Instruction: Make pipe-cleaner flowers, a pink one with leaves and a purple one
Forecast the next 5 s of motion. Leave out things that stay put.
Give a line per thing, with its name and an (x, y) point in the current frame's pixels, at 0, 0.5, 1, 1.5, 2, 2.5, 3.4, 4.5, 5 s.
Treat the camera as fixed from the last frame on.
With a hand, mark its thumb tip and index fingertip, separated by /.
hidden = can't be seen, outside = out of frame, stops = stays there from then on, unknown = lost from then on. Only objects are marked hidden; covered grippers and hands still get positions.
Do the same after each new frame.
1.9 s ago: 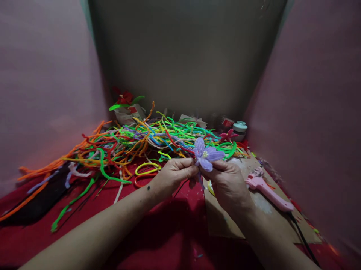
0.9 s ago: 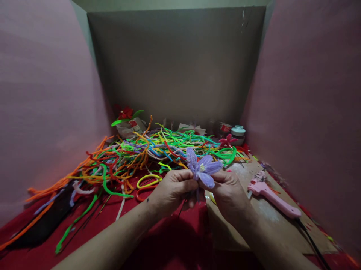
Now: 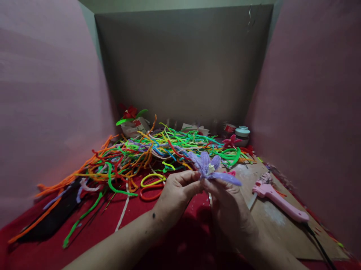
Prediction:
purple pipe-cleaner flower: (209, 169) (206, 170) (198, 161) (188, 154) (188, 155) (183, 152) (189, 158) (193, 158) (191, 155)
purple pipe-cleaner petal: hidden hidden hidden hidden hidden (216, 140) (211, 170) (209, 170) (211, 168)
pink hot glue gun: (279, 200) (279, 200) (279, 200) (279, 200) (279, 200) (279, 200) (279, 200) (279, 200) (268, 190)
left hand: (209, 183)/(210, 184) (213, 187)/(210, 191) (203, 176)/(202, 182) (195, 168)/(195, 173) (195, 167)/(196, 172) (192, 163)/(193, 166) (199, 170)/(198, 169) (202, 172)/(201, 176) (199, 171)/(198, 174)
right hand: (204, 179)/(198, 175) (202, 182)/(206, 195) (197, 189)/(191, 175) (224, 162)/(221, 160) (223, 149)/(225, 148) (216, 146)/(217, 146) (196, 179)/(200, 182) (218, 175)/(215, 179) (272, 197)/(272, 179)

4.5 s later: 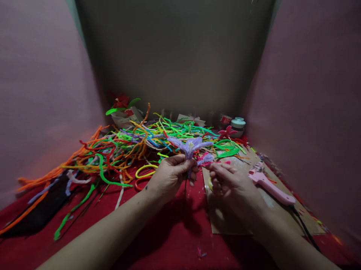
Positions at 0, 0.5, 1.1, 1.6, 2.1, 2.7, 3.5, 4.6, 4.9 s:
purple pipe-cleaner flower: (190, 147) (188, 144) (176, 138) stops
purple pipe-cleaner petal: (206, 159) (208, 157) (196, 145) (190, 144) stops
pink hot glue gun: (270, 187) (260, 178) (257, 141) (222, 163) (222, 163) (222, 163) hidden (227, 161) (254, 172)
left hand: (198, 161)/(197, 165) (196, 160)/(194, 163) (185, 149)/(183, 151) (181, 147)/(179, 150) (183, 149)/(182, 153) (183, 149)/(182, 153) (184, 150)/(183, 153) (183, 148)/(180, 150) (184, 148)/(181, 150)
right hand: (215, 165)/(211, 168) (263, 184)/(264, 168) (245, 151)/(241, 156) (217, 170)/(210, 151) unknown

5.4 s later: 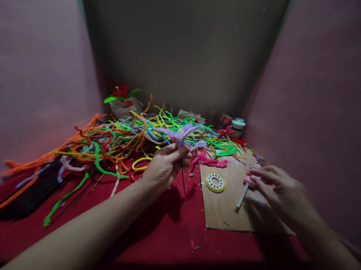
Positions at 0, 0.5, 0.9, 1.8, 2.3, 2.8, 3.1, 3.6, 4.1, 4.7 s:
purple pipe-cleaner flower: (180, 136) (186, 140) (190, 143) (197, 148) (197, 149) (198, 151) (201, 148) (200, 153) (202, 154) (204, 149)
purple pipe-cleaner petal: (200, 145) (208, 151) (212, 150) (211, 151) (211, 152) (211, 157) (214, 150) (214, 157) (215, 161) (219, 155)
left hand: (189, 149)/(187, 150) (196, 154)/(196, 156) (195, 158)/(196, 164) (199, 167)/(197, 171) (200, 166)/(200, 170) (202, 172)/(201, 171) (203, 171)/(202, 170) (202, 160)/(200, 171) (196, 162)/(193, 159) (202, 166)/(197, 158)
right hand: (248, 179)/(243, 175) (199, 156)/(196, 158) (198, 161)/(194, 163) (195, 159)/(197, 164) (193, 161)/(197, 162) (195, 164)/(198, 164) (198, 159)/(199, 166) (195, 164)/(200, 168) (195, 166)/(201, 164) (199, 159)/(203, 156)

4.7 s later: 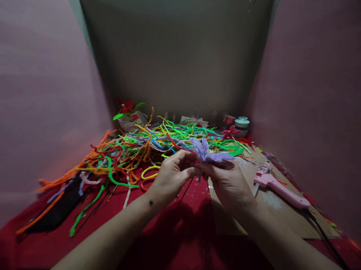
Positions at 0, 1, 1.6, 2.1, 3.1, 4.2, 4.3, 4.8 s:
purple pipe-cleaner flower: (205, 153) (205, 158) (197, 152) (196, 150) (206, 159) (204, 159) (203, 159) (211, 174)
left hand: (205, 170)/(199, 163) (197, 171)/(195, 179) (199, 165)/(199, 174) (201, 162)/(198, 174) (208, 173)/(202, 182) (204, 171)/(195, 180) (203, 169)/(194, 180) (210, 181)/(201, 190)
right hand: (200, 164)/(204, 160) (222, 145)/(218, 149) (216, 154)/(216, 158) (206, 159)/(204, 157) (206, 164)/(208, 181) (213, 153)/(213, 154) (213, 154)/(212, 154) (207, 157)/(207, 160)

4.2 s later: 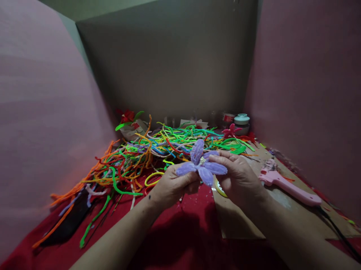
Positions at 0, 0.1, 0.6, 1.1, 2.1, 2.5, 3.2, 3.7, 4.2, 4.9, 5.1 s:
purple pipe-cleaner flower: (200, 163) (199, 163) (208, 177) (205, 192) (212, 211) (212, 191) (183, 150) (182, 150) (178, 148) (186, 153) (192, 155)
yellow tape roll with white core: (221, 187) (221, 187) (221, 187) (221, 187) (221, 187) (221, 187) (225, 186) (217, 172) (207, 174) (214, 185) (213, 189)
left hand: (201, 174)/(194, 185) (200, 173)/(193, 184) (208, 184)/(201, 194) (205, 203)/(192, 209) (205, 213)/(196, 221) (208, 197)/(200, 206) (190, 160)/(192, 167) (190, 159)/(193, 164) (187, 157)/(191, 160) (193, 164)/(197, 171) (194, 166)/(200, 174)
right hand: (208, 156)/(208, 156) (208, 156)/(208, 157) (202, 161)/(202, 164) (201, 163)/(194, 150) (198, 203)/(198, 210) (201, 160)/(199, 161) (225, 188)/(213, 173) (217, 175)/(210, 160) (207, 169)/(202, 163) (211, 171)/(204, 181) (211, 176)/(203, 184)

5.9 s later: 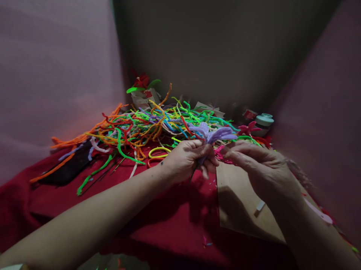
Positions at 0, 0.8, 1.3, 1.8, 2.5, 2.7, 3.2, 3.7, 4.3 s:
purple pipe-cleaner flower: (210, 136) (220, 145) (221, 148) (226, 148) (227, 146) (228, 145) stops
left hand: (216, 146)/(215, 158) (224, 158)/(220, 169) (223, 163)/(219, 176) (225, 162)/(218, 161) (220, 161)/(222, 159) (221, 160)/(223, 163) (224, 156)/(222, 156) (225, 154)/(216, 159) (225, 156)/(220, 156)
right hand: (229, 154)/(227, 157) (221, 156)/(216, 159) (219, 160)/(215, 161) (220, 156)/(215, 158) (222, 154)/(217, 147) (223, 154)/(218, 147) (224, 153)/(221, 154) (223, 153)/(218, 151) (226, 154)/(220, 148)

